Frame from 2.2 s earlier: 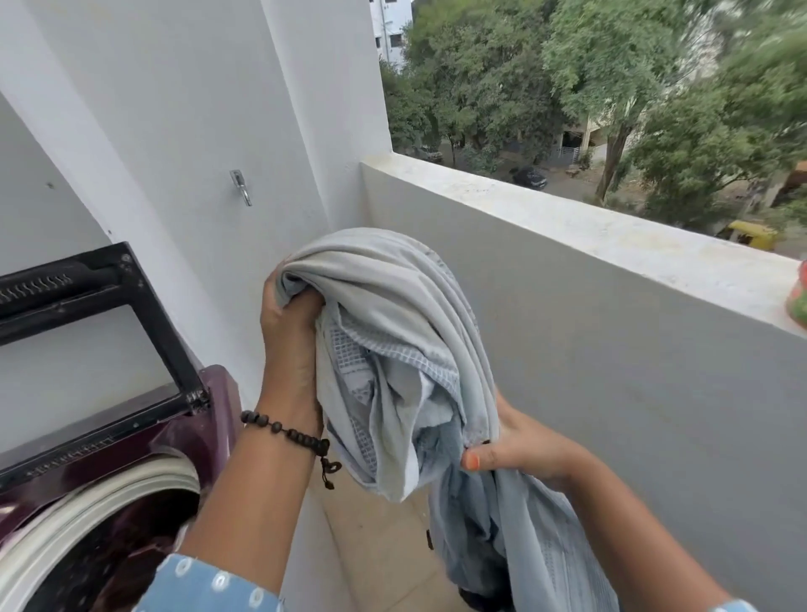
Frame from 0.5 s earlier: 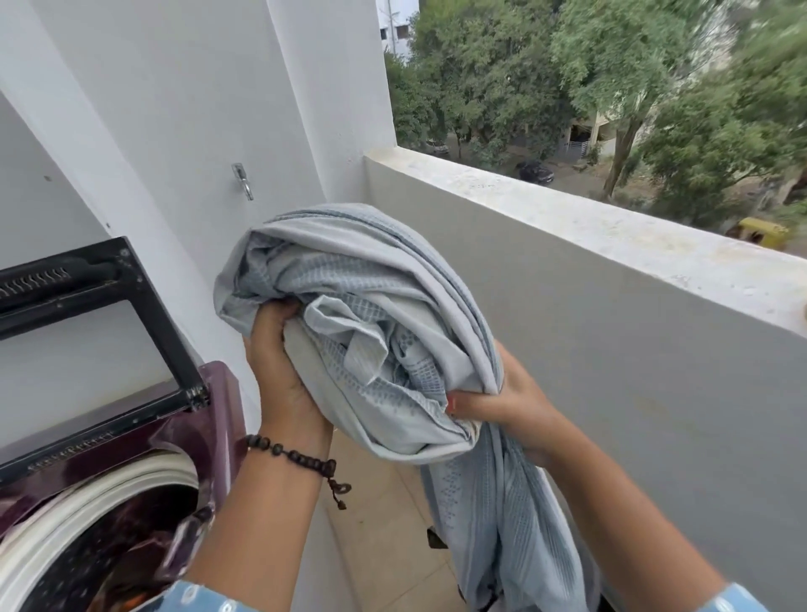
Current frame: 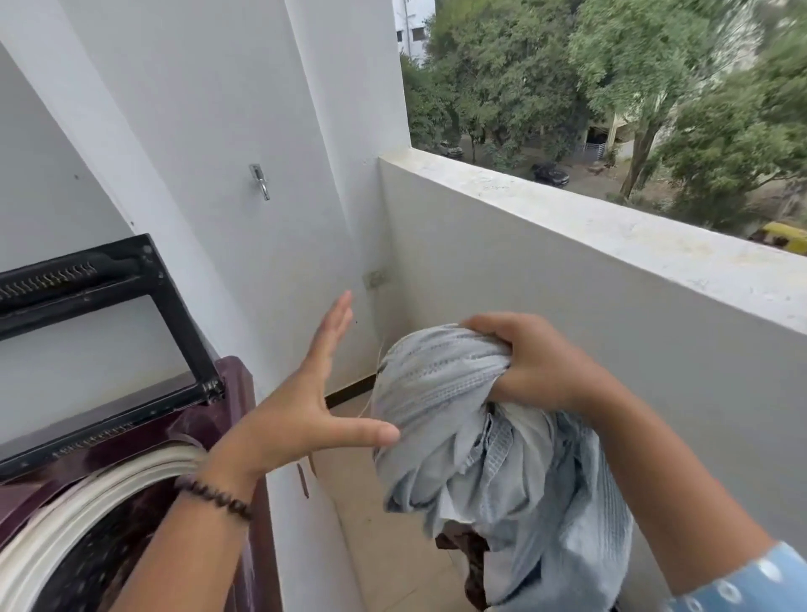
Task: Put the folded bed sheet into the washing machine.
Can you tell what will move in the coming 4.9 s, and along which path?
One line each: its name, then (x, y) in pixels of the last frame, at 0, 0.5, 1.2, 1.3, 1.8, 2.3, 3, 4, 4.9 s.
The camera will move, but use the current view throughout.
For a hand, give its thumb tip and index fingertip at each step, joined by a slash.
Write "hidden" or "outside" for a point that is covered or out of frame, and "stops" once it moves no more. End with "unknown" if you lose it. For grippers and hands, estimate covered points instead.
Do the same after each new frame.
light blue patterned bed sheet: (485, 448) (452, 420) (494, 374) (504, 388) (480, 429) (453, 355) (472, 433) (466, 403) (419, 348)
left hand: (401, 449)/(357, 293) (429, 352)/(379, 268) (413, 360)/(370, 277) (415, 392)/(371, 273) (461, 341)/(416, 268) (379, 274)/(362, 261) (457, 381)/(406, 276) (388, 414)/(321, 288) (353, 303)/(294, 267)
right hand: (465, 383)/(447, 349) (471, 425)/(460, 297) (521, 316)/(520, 269) (519, 312)/(516, 282) (464, 366)/(456, 282) (492, 371)/(489, 312) (458, 387)/(431, 287) (477, 356)/(469, 291) (498, 393)/(475, 337)

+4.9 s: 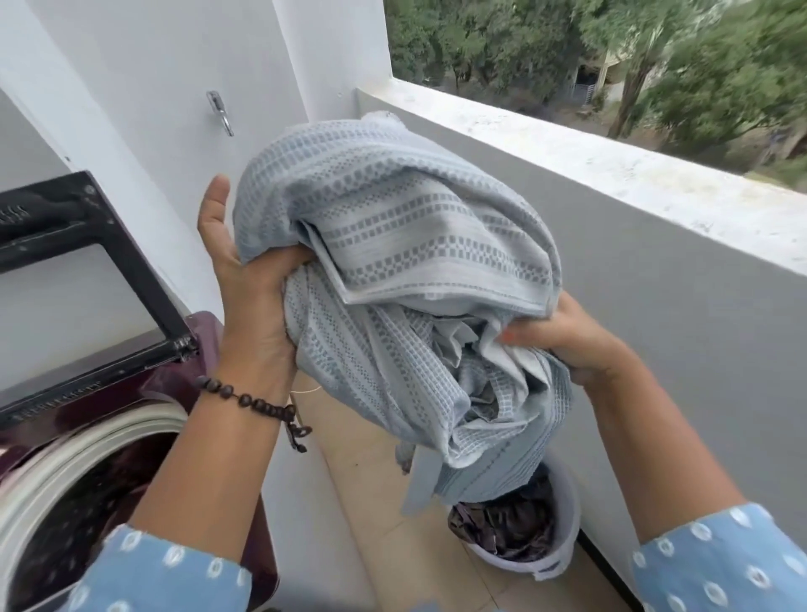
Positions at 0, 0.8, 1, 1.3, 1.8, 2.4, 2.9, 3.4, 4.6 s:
light blue patterned bed sheet: (410, 297) (450, 381) (449, 364) (416, 351) (329, 382) outside outside (158, 527) (158, 527)
left hand: (333, 245)/(262, 205) (431, 353)/(384, 253) (401, 319)/(356, 240) (350, 303)/(297, 231) (198, 376)/(188, 300) outside outside (66, 533)/(73, 500) (45, 517)/(31, 487)
right hand: (495, 344)/(470, 284) (440, 322)/(428, 241) (496, 335)/(474, 210) (510, 390)/(473, 281) (386, 336)/(366, 304) outside (1, 442)/outside (122, 464)/(123, 431) (82, 513)/(85, 462)

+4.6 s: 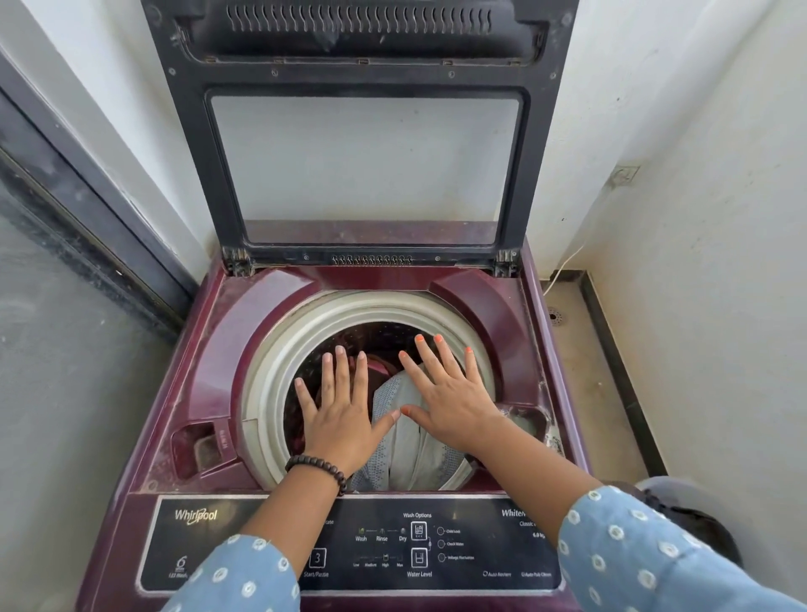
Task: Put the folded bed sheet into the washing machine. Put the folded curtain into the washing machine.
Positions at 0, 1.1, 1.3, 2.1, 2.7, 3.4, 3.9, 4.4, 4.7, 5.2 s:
dark brown curtain: (687, 524) (687, 524) (687, 524) (687, 524) (687, 524) (784, 556) outside outside outside hidden
left hand: (401, 405)/(357, 349) (709, 461)/(666, 370) (806, 519)/(735, 418) (708, 584)/(697, 531) (645, 566)/(637, 524) (665, 561)/(662, 529) (786, 571)/(781, 554) outside outside outside
right hand: (400, 403)/(403, 347) (677, 445)/(697, 393) (738, 491)/(746, 444) (711, 593)/(728, 566) (648, 570)/(656, 549) (684, 561)/(674, 562) outside/(801, 576) outside outside outside

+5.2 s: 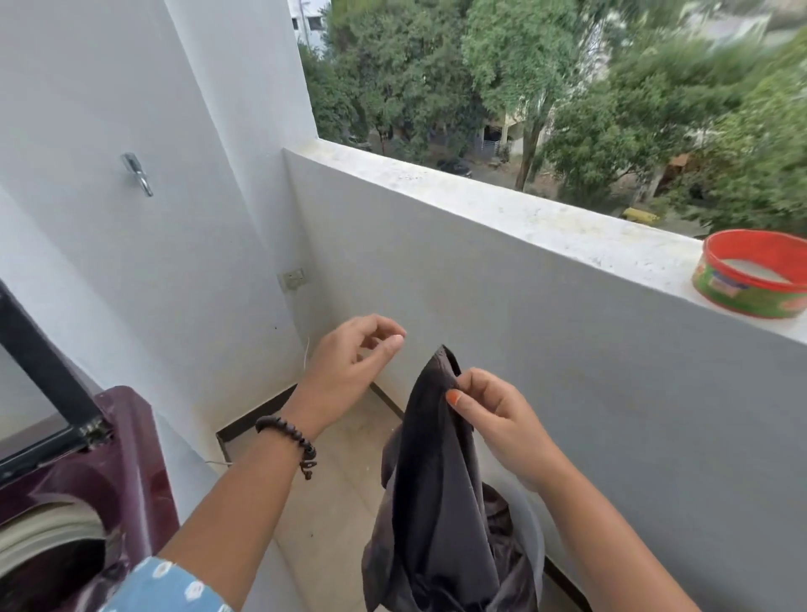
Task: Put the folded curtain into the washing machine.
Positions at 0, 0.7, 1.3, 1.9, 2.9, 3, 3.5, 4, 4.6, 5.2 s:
dark brown curtain: (441, 505) (453, 499) (421, 471) (446, 470) (448, 467) (447, 460) (480, 403) (442, 433) (478, 401) (442, 399)
left hand: (409, 339)/(407, 345) (429, 362)/(445, 371) (316, 329)/(329, 327) (380, 375)/(382, 376) (460, 340)/(454, 325) (463, 334)/(434, 317) (425, 424)/(433, 417) (441, 311)/(453, 315) (418, 410)/(431, 398) (421, 281)/(431, 282)
right hand: (449, 391)/(453, 408) (470, 410)/(458, 402) (517, 380)/(510, 387) (562, 295)/(541, 288) (433, 358)/(442, 320) (434, 366)/(431, 341) (499, 256)/(500, 248) (441, 348)/(453, 293) (469, 290)/(466, 270) (441, 356)/(443, 288)

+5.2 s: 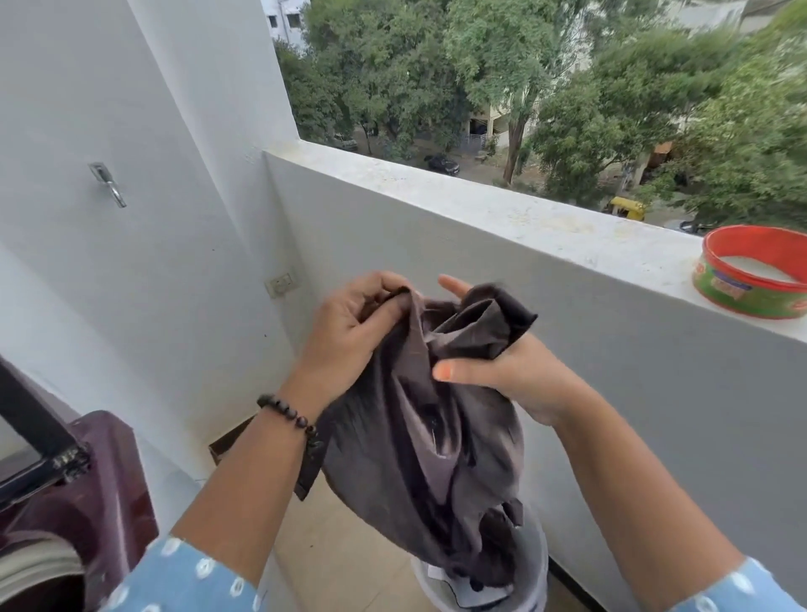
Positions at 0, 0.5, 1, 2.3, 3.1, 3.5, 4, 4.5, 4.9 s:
dark brown curtain: (435, 423) (463, 410) (453, 394) (430, 447) (434, 366) (379, 369) (396, 384) (432, 427) (419, 404)
left hand: (407, 298)/(418, 298) (390, 404)/(406, 383) (412, 320)/(420, 306) (418, 440)/(416, 318) (373, 331)/(374, 310) (313, 255)/(336, 251) (334, 316)/(359, 315) (437, 433)/(412, 277) (415, 365)/(406, 279)
right hand: (432, 379)/(432, 303) (431, 330)/(434, 315) (433, 322)/(438, 308) (413, 422)/(417, 404) (475, 341)/(458, 327) (388, 435)/(406, 315) (416, 382)/(411, 351) (417, 374)/(396, 344) (438, 412)/(433, 335)

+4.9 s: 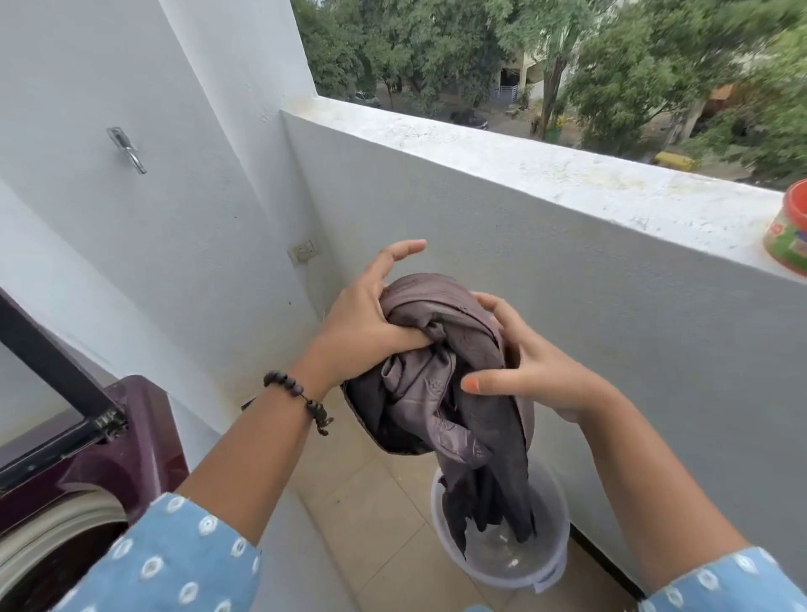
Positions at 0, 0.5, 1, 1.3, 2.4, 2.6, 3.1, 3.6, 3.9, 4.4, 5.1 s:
dark brown curtain: (441, 379) (446, 338) (420, 294) (445, 317) (432, 299) (434, 315) (435, 414) (431, 350) (421, 330) (409, 323) (443, 372)
left hand: (438, 337)/(429, 243) (399, 276)/(395, 215) (377, 231)/(356, 209) (397, 306)/(333, 249) (392, 225)/(361, 180) (397, 263)/(365, 234) (464, 422)/(450, 257) (396, 301)/(351, 200) (360, 273)/(313, 207) (351, 276)/(308, 252) (444, 366)/(416, 267)
right hand: (462, 387)/(457, 305) (493, 340)/(484, 305) (463, 374)/(462, 302) (485, 318)/(489, 275) (466, 382)/(452, 299) (468, 360)/(469, 286) (447, 390)/(404, 310) (504, 374)/(483, 318) (500, 316)/(484, 278) (437, 379)/(452, 301) (460, 354)/(436, 257)

